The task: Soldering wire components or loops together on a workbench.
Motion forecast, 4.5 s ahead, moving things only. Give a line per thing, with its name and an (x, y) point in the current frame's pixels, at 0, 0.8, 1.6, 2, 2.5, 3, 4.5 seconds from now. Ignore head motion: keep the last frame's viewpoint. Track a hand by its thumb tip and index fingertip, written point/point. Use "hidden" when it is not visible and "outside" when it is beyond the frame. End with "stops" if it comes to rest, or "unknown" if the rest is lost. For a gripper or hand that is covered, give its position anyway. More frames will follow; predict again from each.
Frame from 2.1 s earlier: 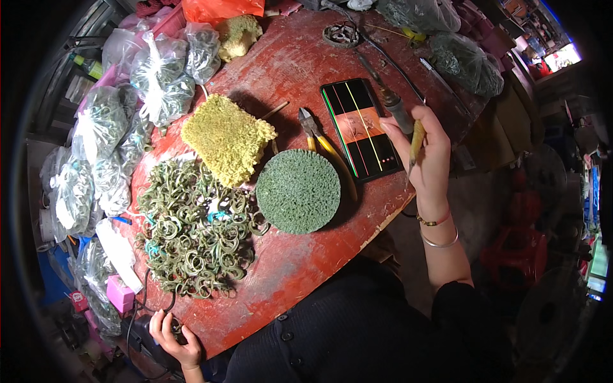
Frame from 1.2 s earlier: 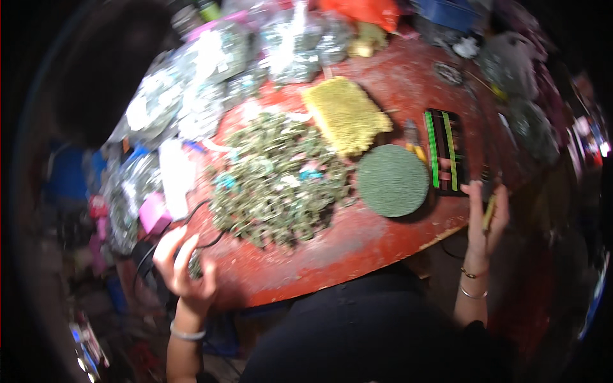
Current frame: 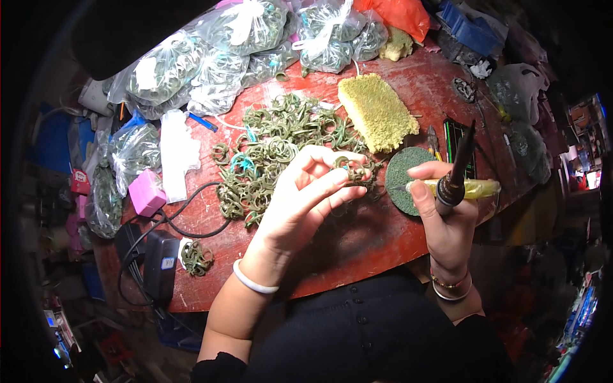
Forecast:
soldering iron: (452, 186) (419, 163) (399, 187) (399, 188) (404, 185) (398, 187) (394, 187)
yellow-wrapped carving tool: (466, 189) (448, 195) (432, 218) (432, 218) (436, 218) (432, 218) (429, 220)
green wax ring: (351, 169) (346, 165) (345, 166) (344, 167) (345, 166) (343, 167) (338, 161)
left hand: (340, 172)/(341, 160) (349, 175)/(352, 155) (350, 180)/(351, 155) (349, 180)/(350, 155) (352, 180)/(352, 155) (349, 180)/(350, 153) (340, 170)/(343, 149)
right hand: (410, 188)/(416, 175) (418, 186)/(427, 174) (404, 201)/(418, 191) (404, 201)/(418, 192) (407, 199)/(422, 191) (404, 201)/(418, 193) (400, 201)/(415, 192)

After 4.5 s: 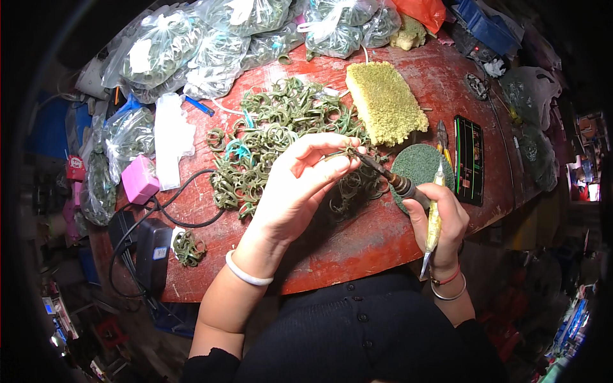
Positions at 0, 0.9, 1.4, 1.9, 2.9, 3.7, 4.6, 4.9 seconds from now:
soldering iron: (399, 184) (407, 185) (401, 187) (414, 183) (394, 152) (401, 157) (431, 180) (423, 173)
yellow-wrapped carving tool: (434, 222) (438, 222) (434, 222) (443, 221) (430, 204) (434, 203) (452, 186) (449, 183)
green wax ring: (341, 153) (342, 153) (343, 155) (342, 153) (350, 184) (375, 183) (366, 183) (359, 179)
left hand: (342, 163)/(346, 141) (340, 163)/(344, 141) (343, 163)/(345, 141) (342, 161)/(344, 138) (354, 187)/(352, 176) (365, 192)/(364, 175) (351, 186)/(359, 173) (349, 183)/(352, 169)
right hand: (404, 199)/(421, 192) (408, 200)/(426, 192) (405, 201)/(422, 191) (413, 201)/(430, 192) (395, 181)/(410, 168) (393, 188)/(405, 168) (397, 185)/(408, 174) (396, 185)/(406, 174)

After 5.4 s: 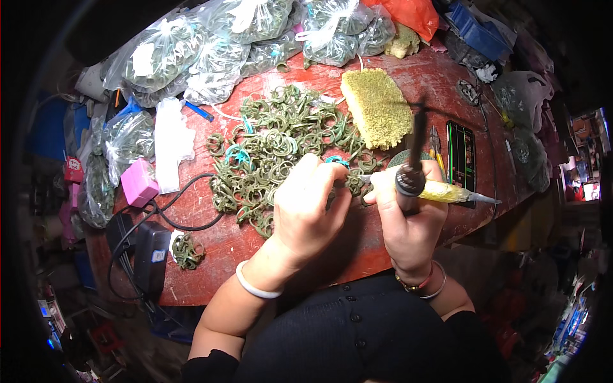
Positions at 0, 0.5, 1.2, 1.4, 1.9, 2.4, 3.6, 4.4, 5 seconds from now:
soldering iron: (411, 177) (419, 171) (445, 179) (418, 193) (440, 156) (439, 168) (398, 209) (425, 186) (487, 188)
yellow-wrapped carving tool: (434, 191) (443, 183) (438, 183) (438, 194) (425, 171) (436, 175) (425, 203) (420, 190) (483, 201)
green wax ring: (351, 182) (352, 178) (357, 179) (359, 182) (357, 187) (358, 190) (354, 181) (344, 182) (317, 179)
left hand: (339, 184)/(342, 174) (342, 181)/(346, 165) (345, 185)/(352, 165) (343, 189)/(354, 170) (348, 192)/(358, 176) (346, 195)/(365, 178) (339, 189)/(348, 172) (332, 183)/(338, 165) (330, 185)/(328, 166)
right hand: (376, 186)/(390, 179) (391, 178)/(401, 165) (400, 179)/(408, 171) (385, 191)/(395, 179) (399, 174)/(393, 175) (397, 179)/(395, 178) (373, 197)/(386, 182) (374, 189)/(383, 176) (461, 182)/(458, 169)

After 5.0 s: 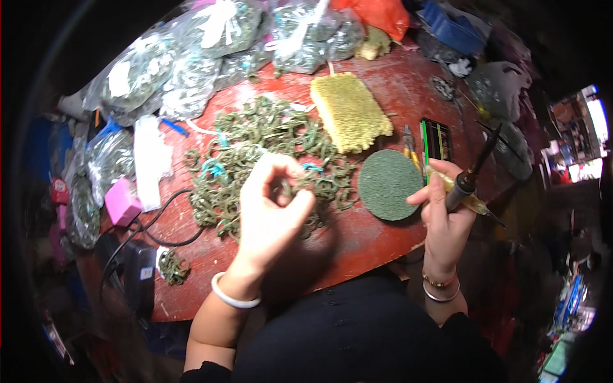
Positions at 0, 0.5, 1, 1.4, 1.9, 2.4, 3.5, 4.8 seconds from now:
soldering iron: (466, 182) (464, 195) (486, 185) (480, 183) (477, 187) (469, 192) (411, 180) (378, 196)
yellow-wrapped carving tool: (463, 195) (474, 213) (491, 204) (484, 199) (481, 202) (476, 209) (433, 211) (416, 218)
green wax ring: (292, 187) (291, 173) (291, 166) (296, 169) (300, 173) (324, 189) (332, 186) (324, 185)
left hand: (306, 191)/(302, 173) (302, 184)/(301, 173) (299, 177)/(300, 160) (307, 182)/(308, 160) (307, 189)/(307, 162) (334, 208)/(334, 184) (338, 196)/(332, 190) (330, 192)/(328, 195)
right hand: (438, 179)/(435, 165) (461, 196)/(460, 187) (474, 184)/(467, 181) (470, 184)/(465, 179) (468, 187)/(465, 183) (455, 187)/(460, 180) (402, 198)/(416, 181) (382, 209)/(398, 199)

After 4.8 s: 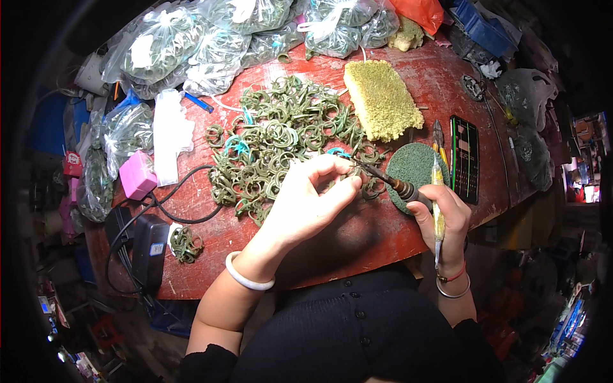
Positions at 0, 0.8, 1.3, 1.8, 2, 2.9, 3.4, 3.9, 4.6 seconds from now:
soldering iron: (403, 189) (403, 188) (410, 188) (406, 190) (404, 192) (434, 160) (412, 184) (407, 188) (404, 187)
yellow-wrapped carving tool: (439, 215) (439, 216) (443, 213) (440, 216) (438, 217) (458, 204) (444, 209) (441, 215) (438, 215)
left hand: (357, 180)/(354, 183) (354, 183)/(356, 180) (358, 185)/(353, 179) (357, 187)/(348, 175) (357, 187)/(349, 174) (359, 188)/(357, 172) (358, 188)/(365, 167) (360, 188)/(356, 179) (360, 184)/(361, 176)
right hand: (406, 203)/(423, 194) (406, 202)/(423, 194) (411, 201)/(427, 194) (406, 203)/(424, 196) (405, 204)/(423, 196) (433, 177)/(450, 174) (413, 196)/(430, 189) (407, 201)/(425, 192) (405, 201)/(423, 191)

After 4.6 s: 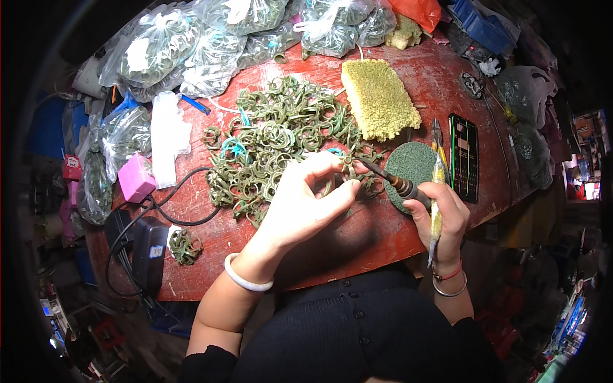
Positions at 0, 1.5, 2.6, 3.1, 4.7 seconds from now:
soldering iron: (402, 187) (436, 157) (418, 146) (358, 145) (389, 125)
yellow-wrapped carving tool: (437, 215) (456, 164) (435, 152) (392, 162) (431, 159)
green wax ring: (349, 167) (340, 158) (346, 167) hidden (364, 182)
green wax ring: hidden (315, 182) (322, 189) (329, 200) (321, 173)
left hand: (358, 185)/(359, 177) (314, 136)/(354, 150) (321, 139)/(359, 161) (366, 201)/(351, 216) (358, 180)/(355, 162)
right hand: (404, 201)/(422, 191) (400, 170)/(407, 156) (388, 168)/(391, 159) (374, 172)/(381, 143) (379, 162)/(389, 139)

